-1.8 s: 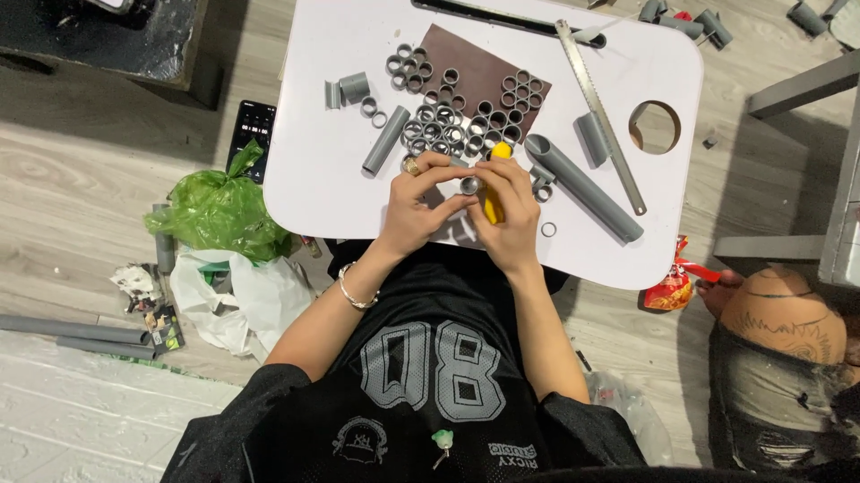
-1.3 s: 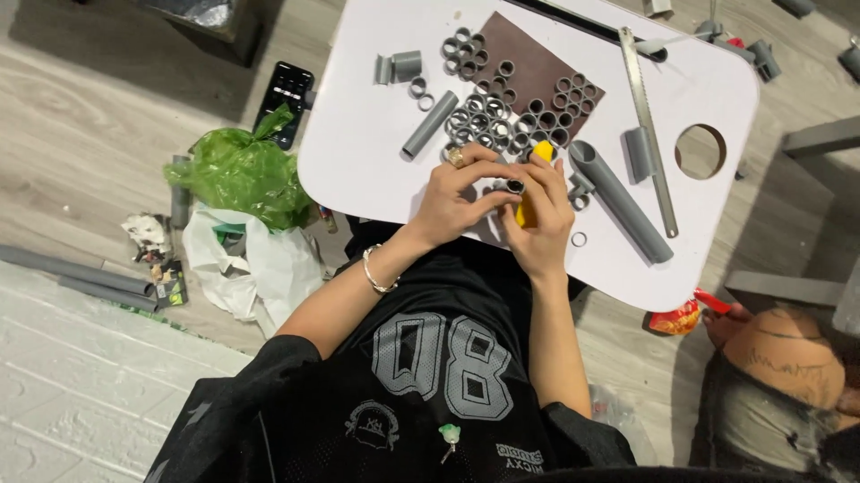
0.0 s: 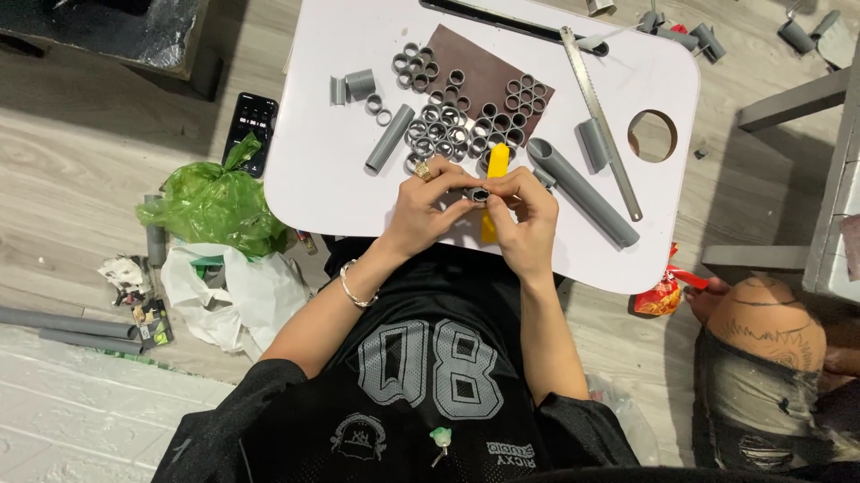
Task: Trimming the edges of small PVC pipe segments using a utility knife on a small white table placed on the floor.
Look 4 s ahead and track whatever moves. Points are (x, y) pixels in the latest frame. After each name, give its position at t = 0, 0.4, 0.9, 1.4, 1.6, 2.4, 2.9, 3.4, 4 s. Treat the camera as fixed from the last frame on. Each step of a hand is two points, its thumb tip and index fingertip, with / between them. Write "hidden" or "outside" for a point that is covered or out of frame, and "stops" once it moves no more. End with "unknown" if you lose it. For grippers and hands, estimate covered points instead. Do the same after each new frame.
gray PVC pipe segment: (474, 195) (475, 195) (477, 200) (472, 200) (469, 199) (469, 203) (470, 205) (469, 208) (459, 209)
thin gray PVC ring: (480, 195) (479, 194) (481, 199) (479, 200) (480, 201) (479, 206) (479, 205) (477, 209) (473, 214)
left hand: (480, 203)/(477, 185) (479, 204)/(472, 186) (481, 210)/(471, 191) (482, 210)/(476, 189) (484, 210)/(476, 189) (485, 218)/(478, 197) (484, 215)/(482, 196) (480, 220)/(477, 200) (470, 225)/(465, 195)
right hand: (490, 195)/(487, 191) (489, 196)/(486, 192) (491, 199)/(488, 196) (495, 203)/(488, 193) (492, 200)/(487, 189) (487, 208)/(484, 202) (489, 207)/(483, 198) (475, 218)/(477, 196) (466, 217)/(466, 202)

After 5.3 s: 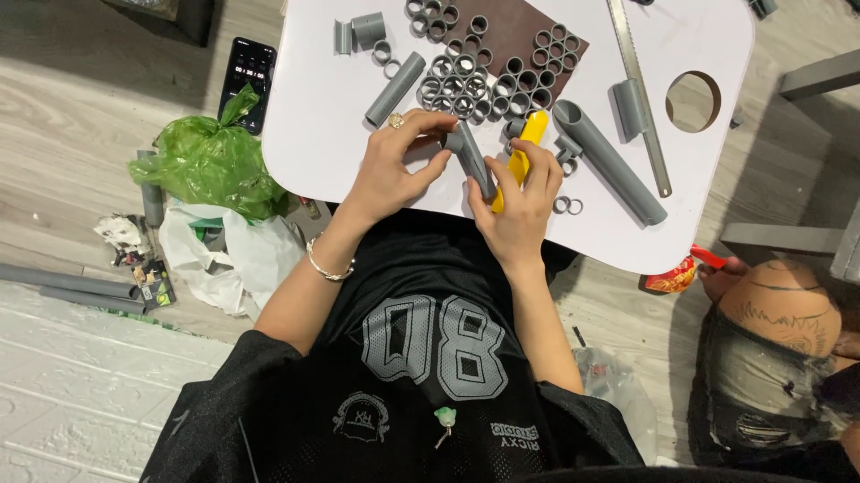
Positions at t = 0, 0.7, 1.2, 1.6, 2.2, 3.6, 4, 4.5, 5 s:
short gray PVC piece: (451, 141) (448, 142) (448, 143) (449, 140) (446, 142) (445, 144) (445, 142) (441, 120) (447, 125)
left hand: (453, 150)/(459, 120) (457, 153)/(458, 135) (451, 144)/(461, 133) (454, 151)/(458, 130) (459, 155)/(460, 131) (457, 157)/(460, 135) (460, 156)/(461, 133) (442, 128)/(448, 103) (447, 133)/(458, 114)
right hand: (472, 173)/(486, 160) (478, 170)/(489, 159) (478, 172)/(489, 160) (479, 172)/(489, 160) (467, 175)/(484, 162) (469, 174)/(484, 161) (469, 173)/(486, 159) (489, 167)/(505, 147) (484, 169)/(498, 151)

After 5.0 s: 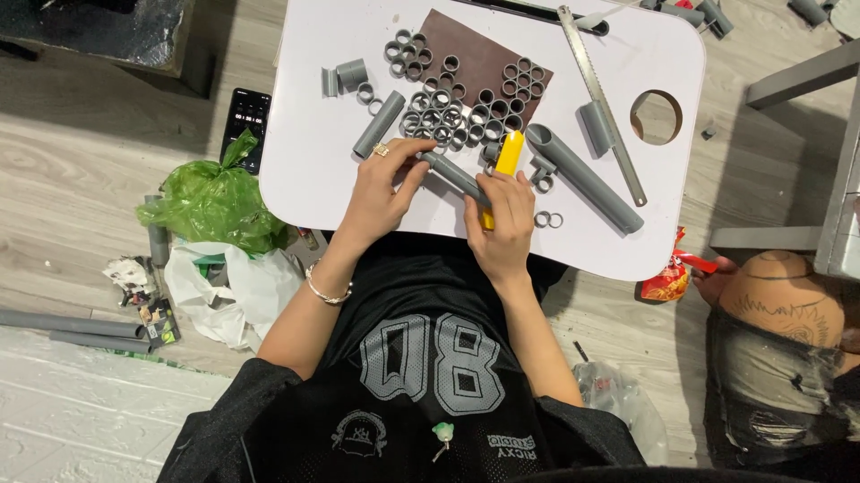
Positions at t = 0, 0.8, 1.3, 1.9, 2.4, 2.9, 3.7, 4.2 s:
gray PVC pipe segment: (460, 178) (460, 181) (464, 185) (458, 181) (458, 185) (471, 194) (499, 199) (517, 196)
short gray PVC piece: (426, 156) (428, 168) (431, 169) (426, 166) (422, 169) (429, 179) (442, 188) (442, 183)
left hand: (426, 163)/(435, 145) (438, 177)/(442, 163) (438, 179)/(440, 165) (433, 175)/(438, 163) (431, 174)/(434, 165) (435, 190)/(440, 177) (446, 197)/(453, 178) (448, 193)/(451, 175)
right hand: (465, 193)/(476, 176) (471, 196)/(477, 175) (474, 196)/(477, 176) (470, 196)/(472, 174) (467, 196)/(469, 174) (468, 203)/(487, 190) (486, 204)/(486, 177) (511, 199)/(501, 189)

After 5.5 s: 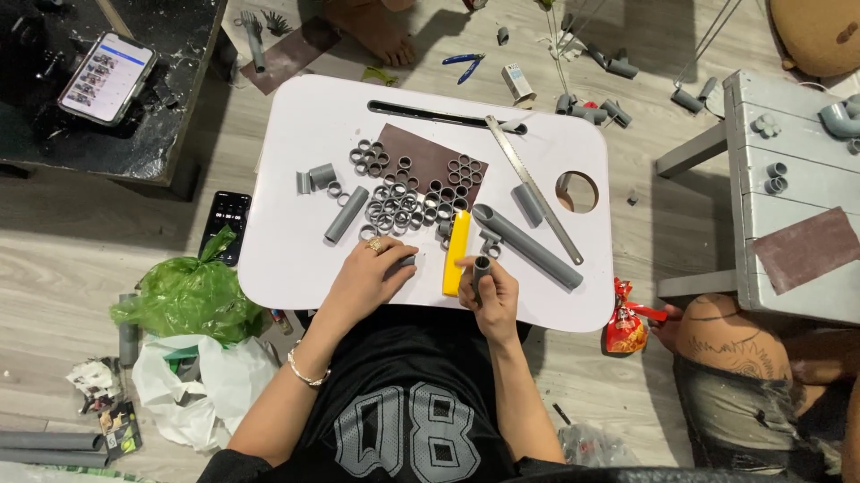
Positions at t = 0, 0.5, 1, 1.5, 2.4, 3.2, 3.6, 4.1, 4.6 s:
gray PVC pipe segment: (481, 271) (473, 272) (470, 273) (479, 269) (462, 274) (466, 267) (470, 268) (471, 270) (466, 263)
right hand: (484, 275)/(460, 266) (468, 276)/(454, 274) (456, 277)/(450, 273) (477, 267)/(453, 279) (458, 276)/(446, 269) (472, 264)/(451, 263) (461, 270)/(448, 260) stops

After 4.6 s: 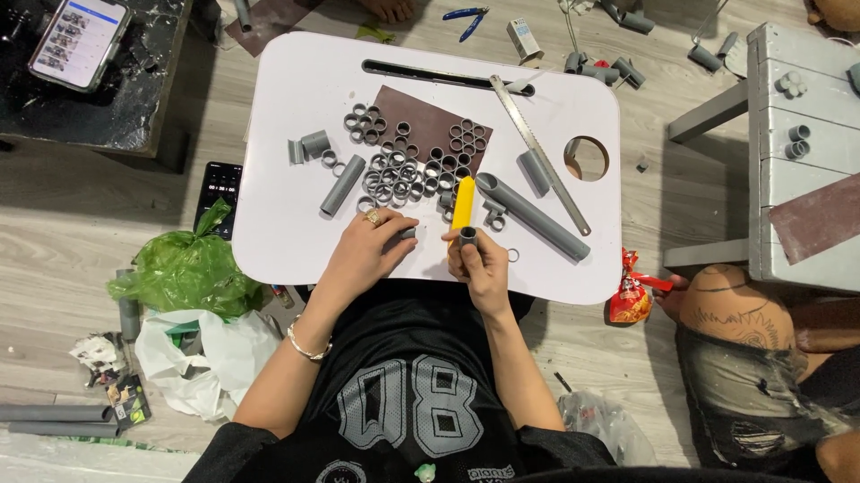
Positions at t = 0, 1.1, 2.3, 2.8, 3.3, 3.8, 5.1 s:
right hand: (466, 244)/(444, 240) (448, 253)/(436, 238) (444, 246)/(437, 232) (445, 247)/(437, 228) (456, 246)/(444, 237) (482, 240)/(458, 223) (471, 244)/(455, 234)

